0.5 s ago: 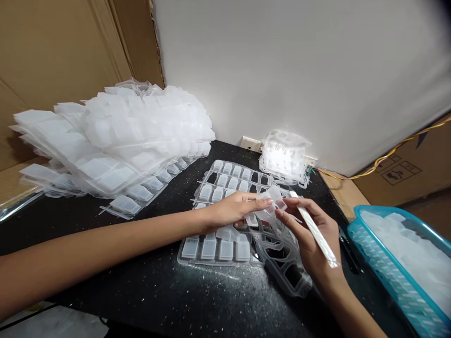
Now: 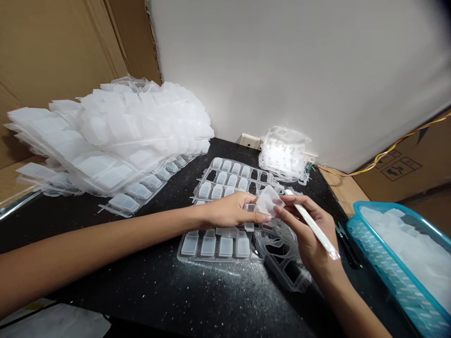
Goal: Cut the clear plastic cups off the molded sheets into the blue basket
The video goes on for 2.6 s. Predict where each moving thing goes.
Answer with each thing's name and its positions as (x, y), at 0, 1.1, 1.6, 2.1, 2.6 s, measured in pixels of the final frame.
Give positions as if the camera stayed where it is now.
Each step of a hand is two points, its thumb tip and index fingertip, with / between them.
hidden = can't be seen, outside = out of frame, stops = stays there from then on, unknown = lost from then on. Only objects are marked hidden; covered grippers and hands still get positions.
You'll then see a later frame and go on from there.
white-wrapped craft knife: (313, 225) (366, 220) (284, 233) (278, 232) (312, 226)
bunch of clear plastic cups: hidden (259, 212) (255, 205) (250, 206) (265, 203)
left hand: (276, 220)/(279, 219) (277, 226)/(272, 215) (274, 196)/(268, 207) (257, 172)/(268, 202) (251, 174)/(266, 194)
right hand: (275, 211)/(281, 201) (324, 203)/(327, 192) (264, 216)/(268, 211) (259, 216)/(261, 212) (283, 204)/(287, 207)

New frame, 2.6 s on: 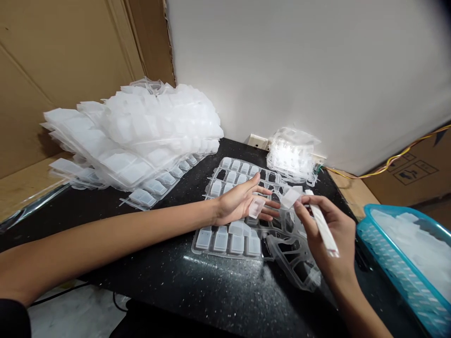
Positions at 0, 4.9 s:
white-wrapped craft knife: (322, 225) (315, 296)
partly cut molded cup sheet: (259, 216) (269, 215)
left hand: (262, 174)/(276, 193) (244, 259)/(261, 263)
right hand: (294, 203)/(296, 206) (272, 252)/(278, 267)

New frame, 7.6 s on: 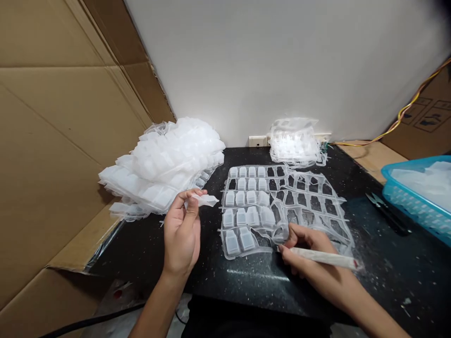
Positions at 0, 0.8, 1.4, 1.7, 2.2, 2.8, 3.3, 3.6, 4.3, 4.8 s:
white-wrapped craft knife: (321, 257) (292, 256) (284, 255) (288, 259) (284, 265) (257, 262) (258, 261) (260, 261) (332, 293) (315, 288)
partly cut molded cup sheet: (282, 211) (278, 210) (276, 214) (277, 215) (272, 216) (273, 216) (271, 218) (271, 219) (268, 218) (268, 218)
bunch of clear plastic cups: (202, 200) (238, 238) (212, 234) (217, 236) (215, 235) (216, 247) (178, 227) (129, 222) (256, 240) (260, 233)
left hand: (197, 196)/(199, 199) (240, 235)/(244, 239) (222, 246)/(228, 238) (226, 251)/(230, 239) (218, 241)/(225, 237) (211, 259)/(222, 261) (182, 217)/(184, 218) (126, 209)/(136, 211) (252, 222)/(263, 228) (259, 229)/(265, 234)
right hand: (280, 247)/(292, 255) (263, 252)/(272, 257) (247, 243)/(261, 252) (247, 244)/(262, 254) (241, 253)/(256, 262) (229, 260)/(239, 265) (231, 263)/(239, 264) (229, 257)/(239, 262) (285, 242)/(288, 233) (263, 248)/(267, 235)

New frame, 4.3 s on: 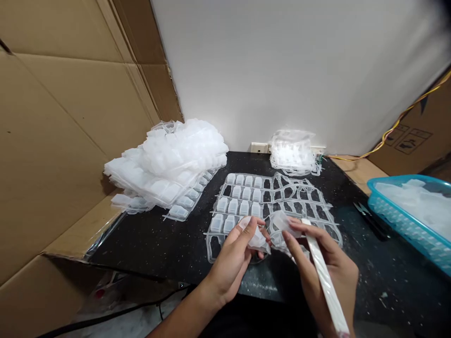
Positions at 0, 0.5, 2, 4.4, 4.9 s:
white-wrapped craft knife: (325, 279) (311, 274) (325, 273) hidden hidden
bunch of clear plastic cups: (259, 235) (263, 228) (274, 242) hidden hidden
left hand: (257, 218)/(265, 225) (264, 224)/(266, 231) (278, 260)/(270, 229) unknown
right hand: (286, 236)/(288, 229) (267, 240)/(270, 231) (281, 239)/(284, 241) unknown

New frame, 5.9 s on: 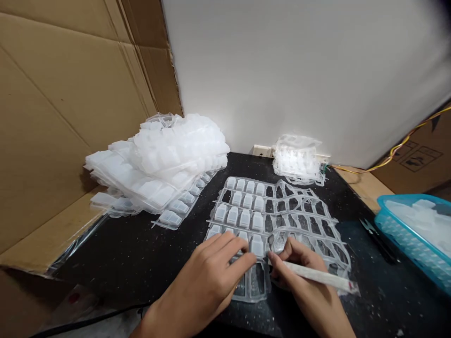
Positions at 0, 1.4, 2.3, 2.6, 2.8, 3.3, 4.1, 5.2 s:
white-wrapped craft knife: (314, 275) (323, 288) (353, 317) (406, 330) (327, 299) (302, 291) (308, 304) (287, 298)
partly cut molded cup sheet: (273, 233) (274, 241) (271, 251) (274, 255) (273, 252) (275, 253) (277, 261) (276, 259)
bunch of clear plastic cups: hidden hidden hidden hidden hidden hidden (210, 270) (200, 258)
left hand: (239, 261)/(254, 263) (215, 242)/(243, 236) outside (230, 284)/(235, 275) (242, 278)/(248, 264) (243, 278)/(253, 270) (211, 274)/(217, 275) (190, 265)/(198, 268)
right hand: (270, 252)/(283, 270) (272, 255)/(281, 270) (329, 311)/(324, 294) (353, 288)/(335, 274) (270, 268)/(284, 279) (259, 275)/(277, 289) (255, 278)/(272, 293) (240, 278)/(256, 291)

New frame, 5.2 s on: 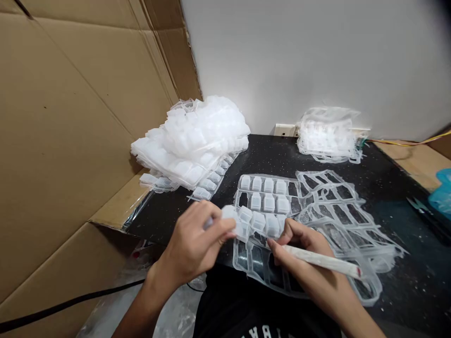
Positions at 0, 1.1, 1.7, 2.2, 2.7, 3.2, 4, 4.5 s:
white-wrapped craft knife: (317, 259) (287, 241) (286, 243) (338, 275) (371, 293) (393, 300) (389, 279) (412, 285)
partly cut molded cup sheet: (303, 229) (304, 229) (307, 229) (313, 232) stops
bunch of clear plastic cups: (233, 222) (245, 221) (204, 193) (234, 202) (303, 235) (312, 234) (307, 233) (324, 232)
left hand: (225, 227)/(232, 228) (241, 232)/(249, 233) (192, 184)/(190, 178) (229, 200)/(226, 193) (292, 225)/(289, 220) (292, 228)/(297, 228) (302, 230)/(305, 232) (317, 252)/(309, 243)
right hand: (269, 240)/(284, 253) (258, 234)/(267, 240) (258, 235)/(268, 241) (283, 227)/(275, 236) (311, 246)/(310, 228) (325, 240)/(335, 223) (321, 235)/(315, 224) (337, 228)/(340, 225)

